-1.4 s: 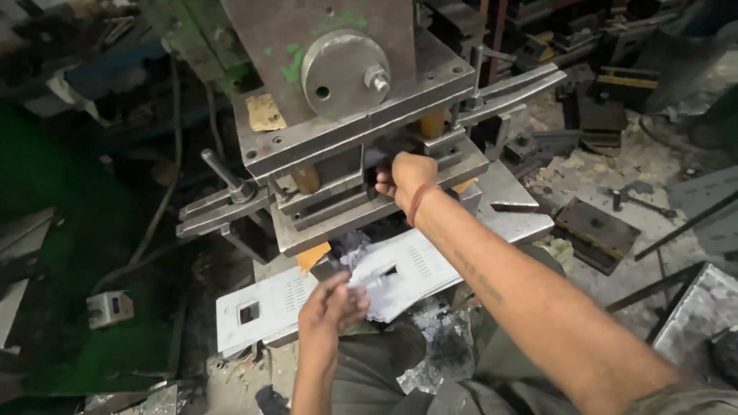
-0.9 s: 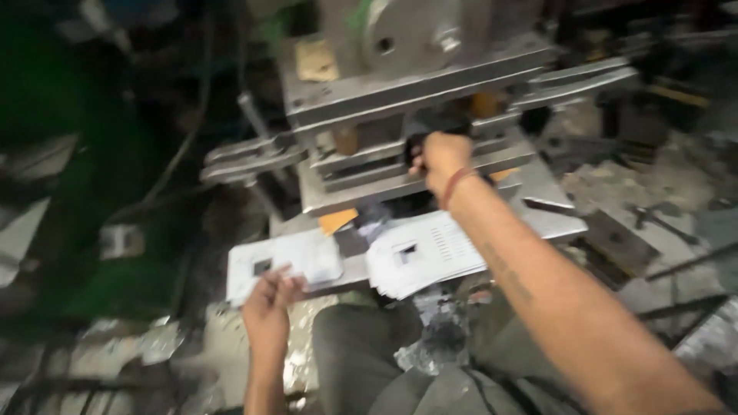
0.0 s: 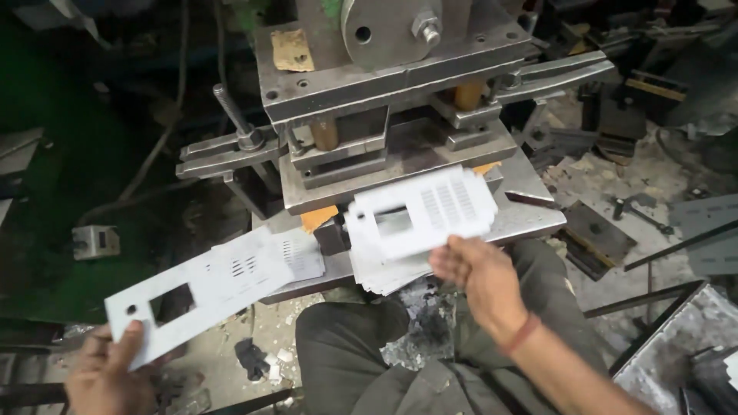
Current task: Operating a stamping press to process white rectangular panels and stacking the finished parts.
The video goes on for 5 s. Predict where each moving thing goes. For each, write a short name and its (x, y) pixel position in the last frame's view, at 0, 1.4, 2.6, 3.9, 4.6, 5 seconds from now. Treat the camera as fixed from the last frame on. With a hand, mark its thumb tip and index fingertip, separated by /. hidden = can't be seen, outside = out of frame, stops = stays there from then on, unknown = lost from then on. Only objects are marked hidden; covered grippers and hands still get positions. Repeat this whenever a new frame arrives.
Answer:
white slotted panel: (424, 212) (413, 241) hidden hidden hidden hidden
white slotted panel: (198, 295) (417, 116) (413, 246) (413, 246) (413, 246) hidden
white slotted panel: (297, 256) (297, 256) (209, 285) (409, 123) (398, 141) (411, 245)
white slotted panel: hidden hidden (301, 262) (301, 262) (264, 269) (229, 282)
left hand: (134, 322)/(124, 320) (281, 281)/(281, 268) (150, 309)/(145, 307) (248, 290)/(244, 278) (219, 279)/(205, 291) (156, 308)/(156, 306)
right hand: (448, 231)/(447, 240) (416, 136)/(405, 133) (449, 285)/(446, 301) (416, 139)/(399, 139) (419, 140)/(401, 160) (454, 265)/(450, 283)

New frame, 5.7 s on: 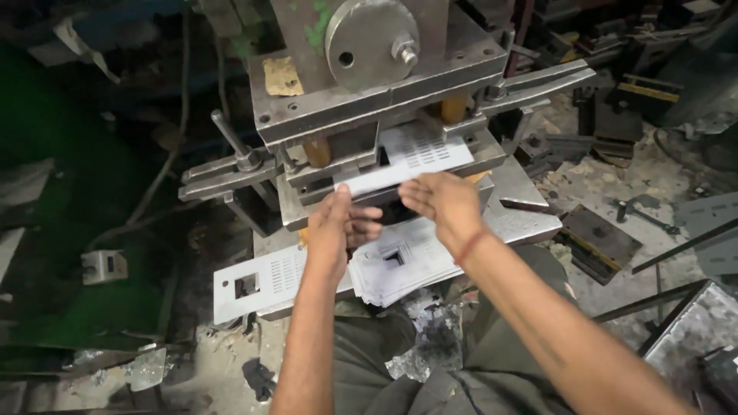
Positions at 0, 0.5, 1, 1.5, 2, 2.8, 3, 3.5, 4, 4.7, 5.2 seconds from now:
white slotted panel: (409, 161) (407, 129) (392, 138) (403, 137) (407, 254) (407, 254) (407, 254) (407, 254) (407, 254) hidden hidden
white slotted panel: (265, 281) (265, 281) (265, 281) (244, 283) (247, 295) (402, 134) (406, 133) (395, 135) (388, 156) (403, 256) (403, 256)
white slotted panel: hidden hidden hidden hidden hidden (265, 280) (265, 280) (265, 280) (251, 286) (394, 209) (402, 133)
left hand: (343, 190)/(357, 194) (309, 298)/(318, 287) (219, 297)/(186, 299) (207, 297)/(186, 304) (189, 343)/(182, 332) (341, 266)/(345, 252) (326, 290)/(328, 274) (224, 286)/(192, 282) (206, 300)/(179, 282) (343, 242)/(313, 220) (333, 251)/(337, 235)
right hand: (423, 180)/(412, 174) (403, 145)/(389, 147) (401, 150)/(385, 151) (407, 145)/(394, 149) (443, 275)/(438, 292) (413, 143)/(404, 146) (407, 149)/(394, 152) (404, 149)/(389, 150) (411, 163)/(398, 168) (428, 235)/(415, 236) (410, 151)/(399, 147)

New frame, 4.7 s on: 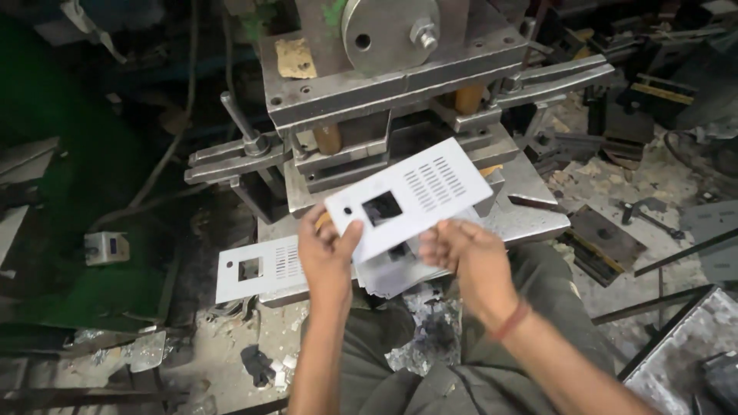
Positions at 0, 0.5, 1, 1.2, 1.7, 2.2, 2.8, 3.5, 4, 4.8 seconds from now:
white slotted panel: (408, 198) (418, 123) (419, 123) (416, 121) (404, 161) (408, 200) (413, 245) stops
white slotted panel: (265, 266) (265, 266) (265, 266) (265, 266) (221, 273) (399, 237) (418, 178) (416, 119) stops
left hand: (354, 229)/(325, 206) (343, 237)/(347, 223) (258, 280)/(257, 268) (220, 278)/(193, 280) (164, 316)/(163, 308) (338, 272)/(330, 255) (372, 195)/(365, 195) (332, 305)/(337, 289) (360, 315)/(360, 300) (352, 278)/(374, 273)
right hand: (441, 227)/(427, 227) (424, 142)/(413, 137) (417, 138)/(403, 136) (414, 138)/(400, 134) (437, 171)/(423, 171) (436, 266)/(428, 268) (446, 199)/(440, 206) (419, 136)/(406, 131) (406, 140)/(392, 137) (422, 134)/(413, 131)

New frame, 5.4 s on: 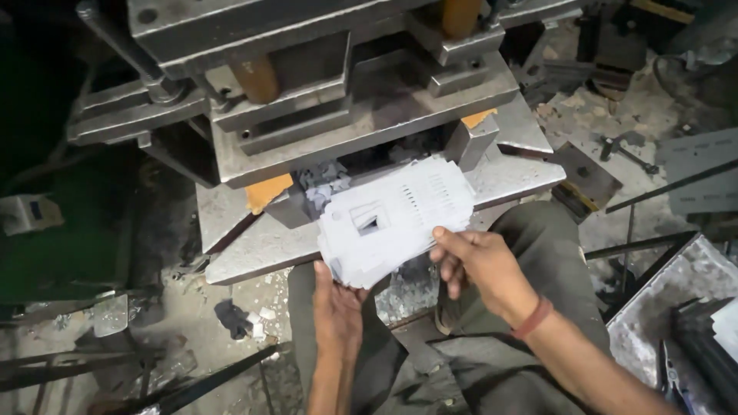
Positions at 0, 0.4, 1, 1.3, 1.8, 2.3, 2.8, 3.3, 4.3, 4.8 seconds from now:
stack of white slotted panels: (397, 222) (398, 215) (382, 293) (405, 272) (451, 153) (468, 119) (474, 124) (474, 128) (499, 116) (529, 165)
left hand: (317, 269)/(348, 252) (348, 251)/(344, 250) (331, 335)/(320, 309) (355, 312)/(345, 282) (395, 213)/(363, 172) (409, 205)/(355, 161) (408, 207)/(357, 163) (396, 212)/(357, 164) (380, 196)/(363, 162) (377, 212)/(360, 190)
right hand: (440, 233)/(439, 257) (505, 195)/(484, 210) (428, 281)/(421, 278) (466, 271)/(457, 253) (497, 209)/(512, 153) (472, 199)/(516, 121) (475, 199)/(516, 125) (464, 198)/(514, 132) (480, 193)/(500, 141) (515, 200)/(530, 170)

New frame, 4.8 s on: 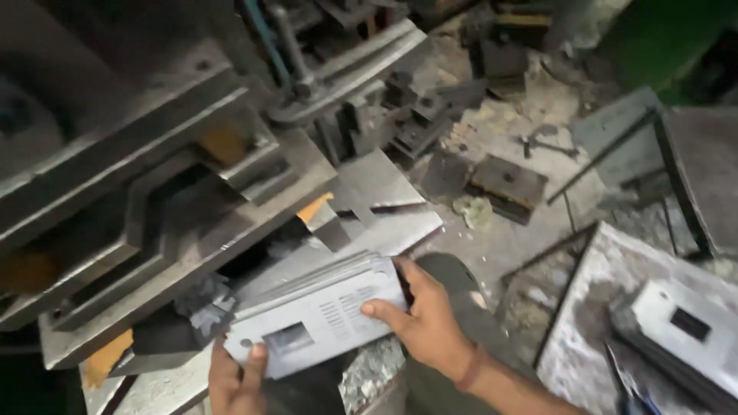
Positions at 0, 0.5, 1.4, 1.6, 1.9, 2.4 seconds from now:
stack of white slotted panels: (317, 318) (475, 361) (687, 321) (702, 325) (687, 319) (695, 340)
left hand: (258, 350)/(238, 326) (407, 356)/(405, 346) (629, 301)/(608, 264) (643, 298)/(618, 265) (650, 295)/(608, 260) (670, 358)/(655, 342)
right hand: (370, 309)/(381, 263) (574, 379)/(565, 357) outside/(736, 367) outside (689, 262)/(682, 281) (679, 283)/(672, 305)

